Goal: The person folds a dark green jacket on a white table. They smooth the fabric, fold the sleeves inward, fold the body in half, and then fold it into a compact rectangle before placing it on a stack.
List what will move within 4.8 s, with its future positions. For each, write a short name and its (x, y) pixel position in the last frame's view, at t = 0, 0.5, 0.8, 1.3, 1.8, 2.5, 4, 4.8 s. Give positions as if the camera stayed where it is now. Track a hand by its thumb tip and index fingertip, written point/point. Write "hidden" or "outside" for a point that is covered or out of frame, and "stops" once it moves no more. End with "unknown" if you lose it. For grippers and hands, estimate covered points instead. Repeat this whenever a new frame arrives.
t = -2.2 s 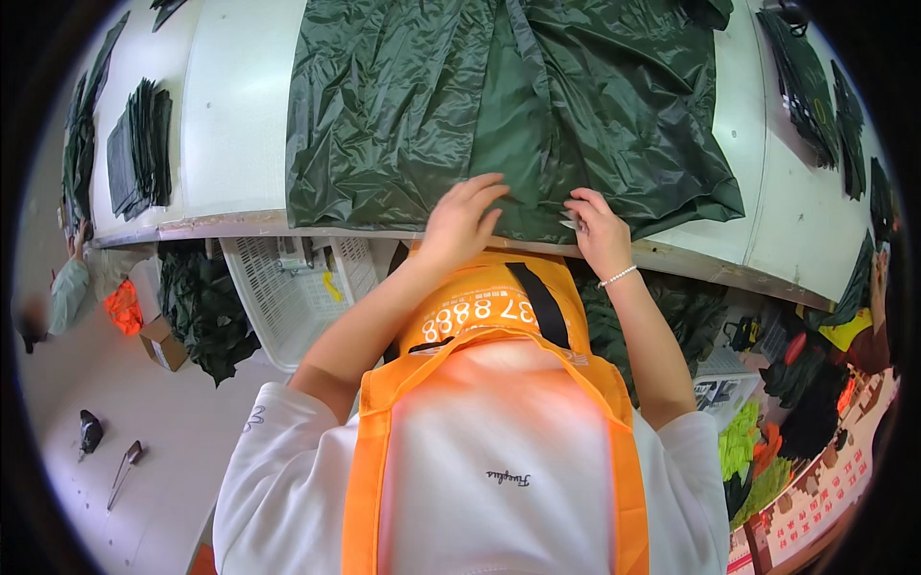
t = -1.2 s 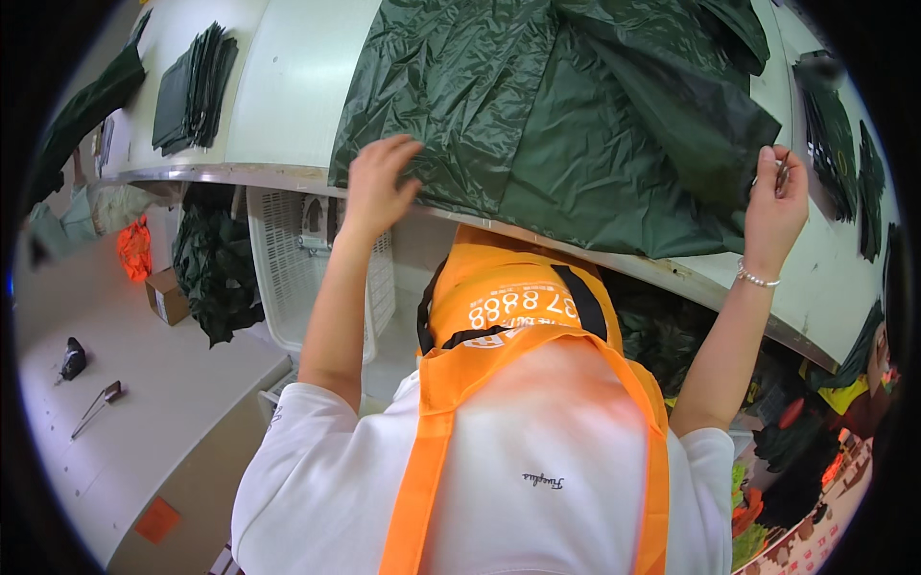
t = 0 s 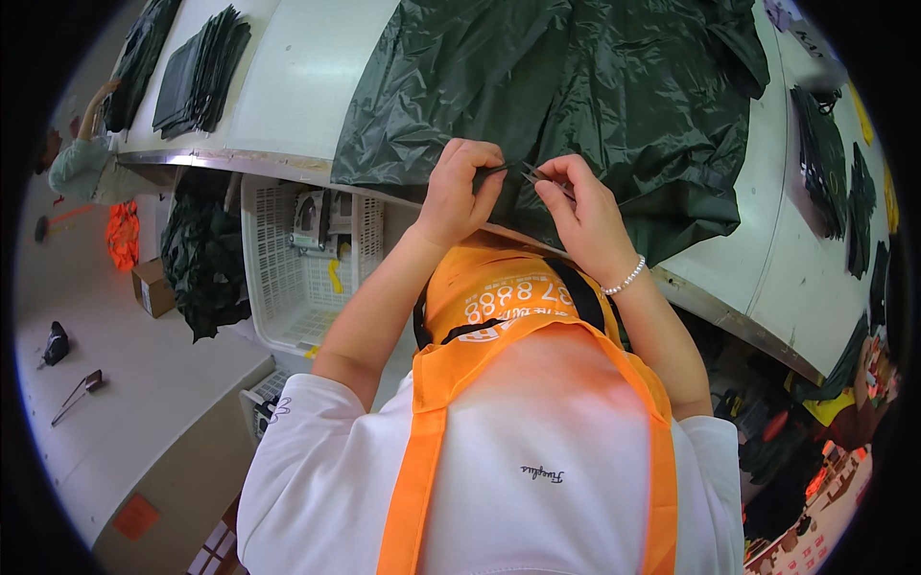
dark green jacket: (554, 108) (550, 105) (548, 103) (557, 100) (582, 123) (633, 119) (542, 47) (664, 470)
small thread snips: (547, 178) (544, 178) (556, 163) (555, 148) (770, 242) (762, 285) (799, 228) (799, 228)
left hand: (494, 170)/(493, 163) (501, 171)/(502, 165) (506, 146)/(496, 143) (529, 144)/(523, 140) (510, 179)/(503, 177) (648, 212)/(650, 199) (649, 137)/(645, 115) (349, 574)/outside
right hand: (539, 185)/(547, 177) (537, 180)/(545, 177) (540, 167)/(554, 152) (543, 153)/(559, 139) (743, 208)/(749, 203) (732, 255)/(739, 260) (680, 168)/(652, 157) (711, 502)/(709, 493)

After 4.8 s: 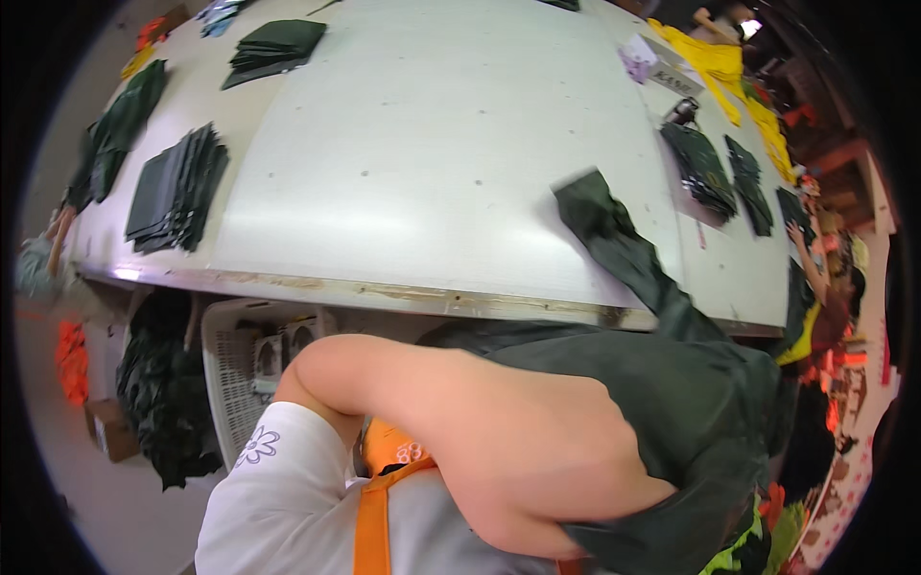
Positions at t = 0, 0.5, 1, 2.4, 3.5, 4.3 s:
dark green jacket: (691, 410) (545, 154) (383, 198) (370, 184) (480, 184) (520, 191)
left hand: (566, 517)/(623, 492) (311, 358)/(319, 327) (316, 305)/(279, 285) (249, 316)/(251, 317) (334, 259)/(321, 227) (309, 277)/(271, 253)
right hand: (741, 446)/(736, 445) (802, 70)/(798, 63) (460, 177)/(465, 149) (469, 197)/(465, 170) (695, 287)/(686, 313) (689, 297)/(693, 295)

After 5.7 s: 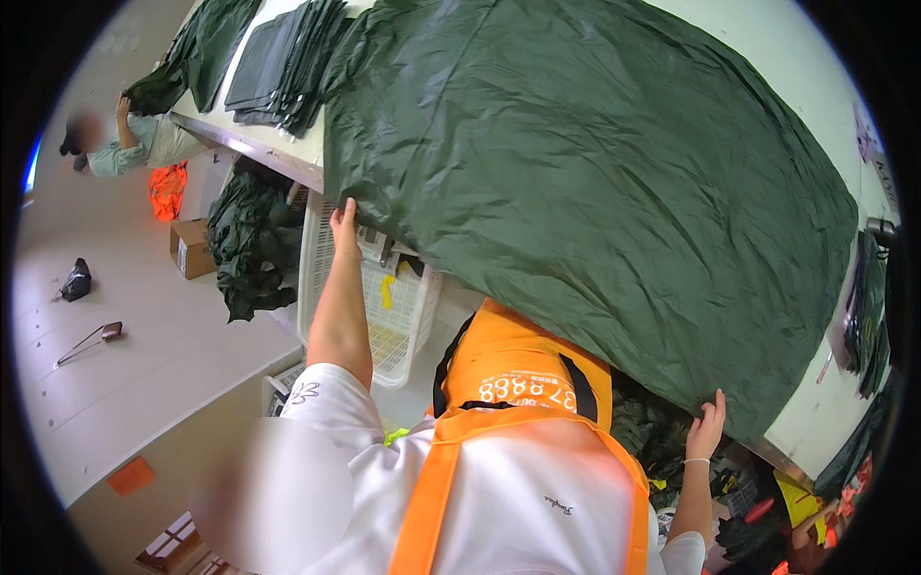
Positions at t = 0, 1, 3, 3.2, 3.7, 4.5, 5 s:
dark green jacket: (583, 187) (608, 127) (575, 114) (585, 104) (622, 99) (627, 96) (648, 90)
left hand: (348, 202)/(343, 208) (351, 93)/(339, 83) (363, 107)/(347, 105) (361, 109)/(345, 109) (384, 99)/(385, 72) (472, 110)/(468, 60) (449, 54)/(441, 19)
right hand: (703, 420)/(706, 410) (748, 245)/(759, 221) (407, 258)/(410, 270) (490, 253)/(505, 279) (756, 250)/(769, 258) (749, 278)/(752, 274) (811, 232)/(813, 222)

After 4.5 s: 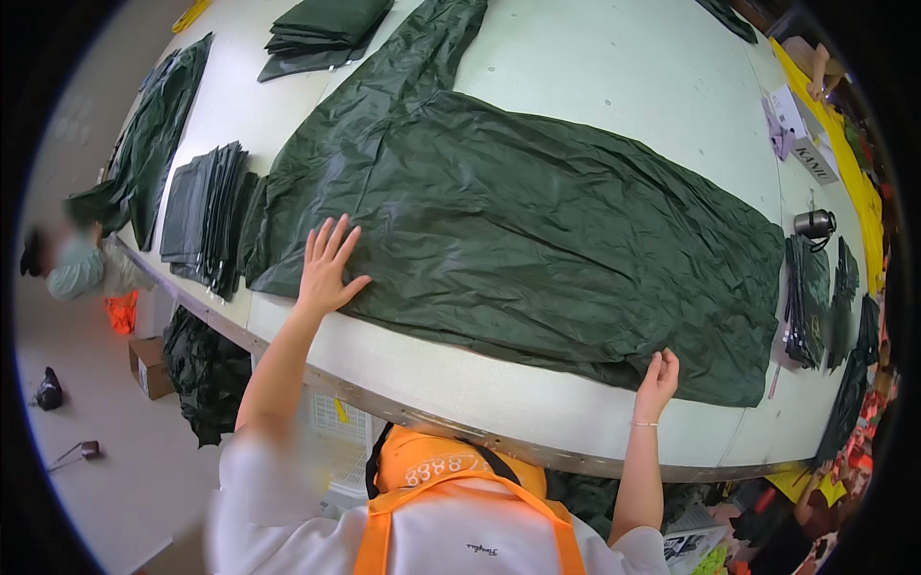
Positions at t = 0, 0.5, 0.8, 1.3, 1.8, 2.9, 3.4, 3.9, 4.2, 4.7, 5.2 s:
dark green jacket: (511, 230) (529, 222) (562, 251) (567, 242) (522, 313) (469, 333) (389, 307) (267, 296) (267, 316) (447, 334) (497, 347)
left hand: (372, 277)/(360, 228) (346, 213)/(333, 177) (355, 121)/(325, 93) (283, 135)/(273, 140) (288, 301)/(279, 275) (298, 344)/(286, 314) (316, 351)/(302, 327) (274, 289)/(254, 265) (278, 236)/(275, 235) (278, 237)/(265, 216) (360, 271)/(321, 246)
right hand: (664, 357)/(669, 349) (724, 294)/(727, 281) (691, 188)/(679, 161) (746, 260)/(747, 240) (682, 409)/(692, 366) (729, 243)/(735, 234) (446, 79)/(479, 85) unknown

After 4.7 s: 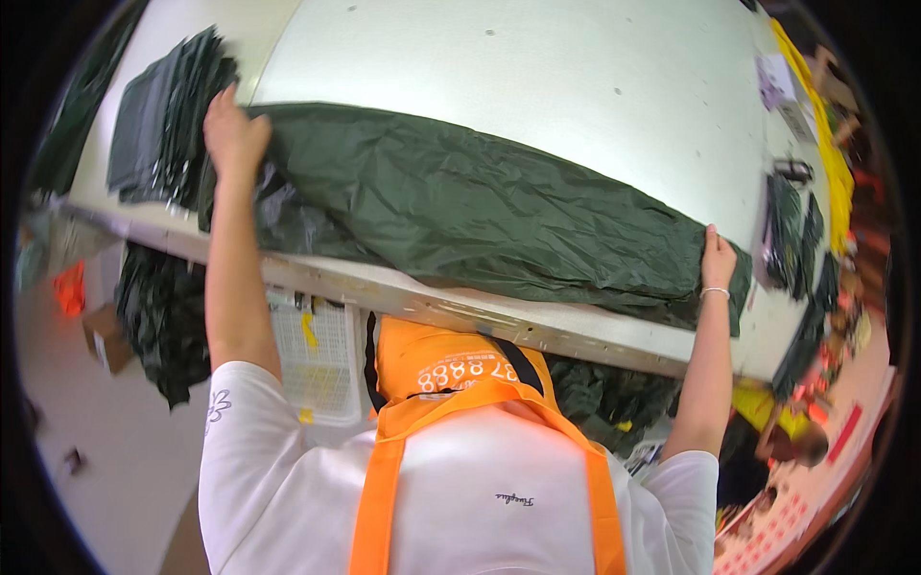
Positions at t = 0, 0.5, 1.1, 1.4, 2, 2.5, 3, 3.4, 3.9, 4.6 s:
dark green jacket: (482, 208) (527, 226) (560, 219) (570, 220) (554, 215) (542, 192) (368, 153) (402, 146) (436, 172) (393, 164)
left hand: (258, 116)/(243, 93) (359, 150)/(312, 123) (431, 125)/(403, 86) (592, 227)/(594, 181) (596, 213)/(583, 171) (602, 198)/(586, 160) (565, 195)/(551, 167) (549, 197)/(537, 177) (539, 277)/(535, 266) (275, 229)/(283, 231)
right hand: (711, 225)/(709, 251) (630, 241)/(648, 210) (626, 243)/(645, 218) (648, 249)/(664, 230) (711, 300)/(697, 289) (834, 176)/(821, 135) (324, 99)/(316, 80) (568, 115)/(562, 126) (576, 145)/(583, 138) (541, 231)/(538, 201)

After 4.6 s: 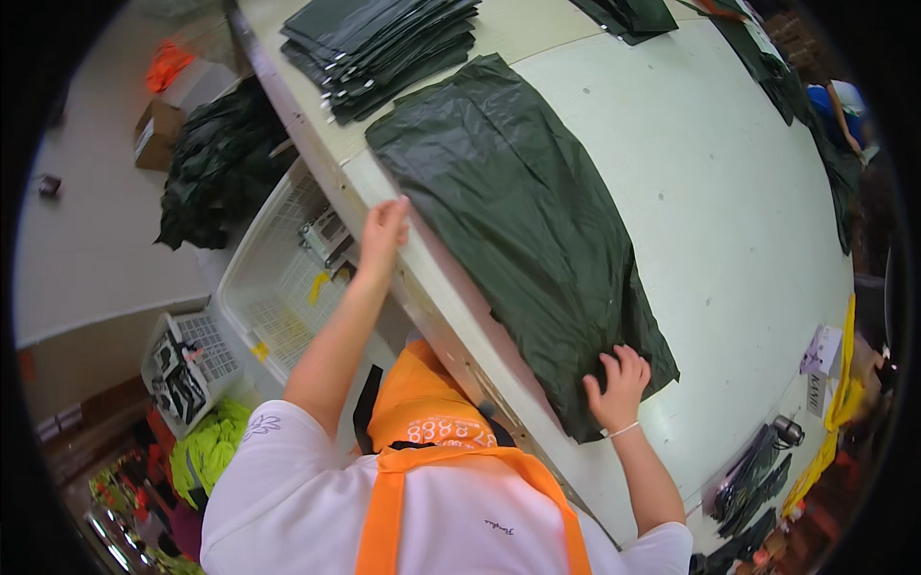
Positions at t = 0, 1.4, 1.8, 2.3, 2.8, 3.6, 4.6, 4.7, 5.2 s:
dark green jacket: (525, 237) (492, 192) (487, 197) (510, 188) (523, 191) (542, 232) (531, 235) stops
left hand: (402, 203)/(401, 209) (415, 169)/(414, 169) (425, 172)/(426, 176) (438, 177)/(429, 161) (447, 175)/(441, 155) (442, 193)/(437, 187) (459, 226)/(461, 222) (462, 219)/(464, 212) (454, 188)/(455, 216)
right hand: (590, 370)/(605, 348) (492, 87)/(515, 80) (481, 96)/(493, 90) (559, 121)/(563, 123) (554, 127)/(545, 95) (588, 153)/(605, 164) (599, 174)/(596, 198) (597, 179)/(596, 205) (551, 159)/(567, 128)

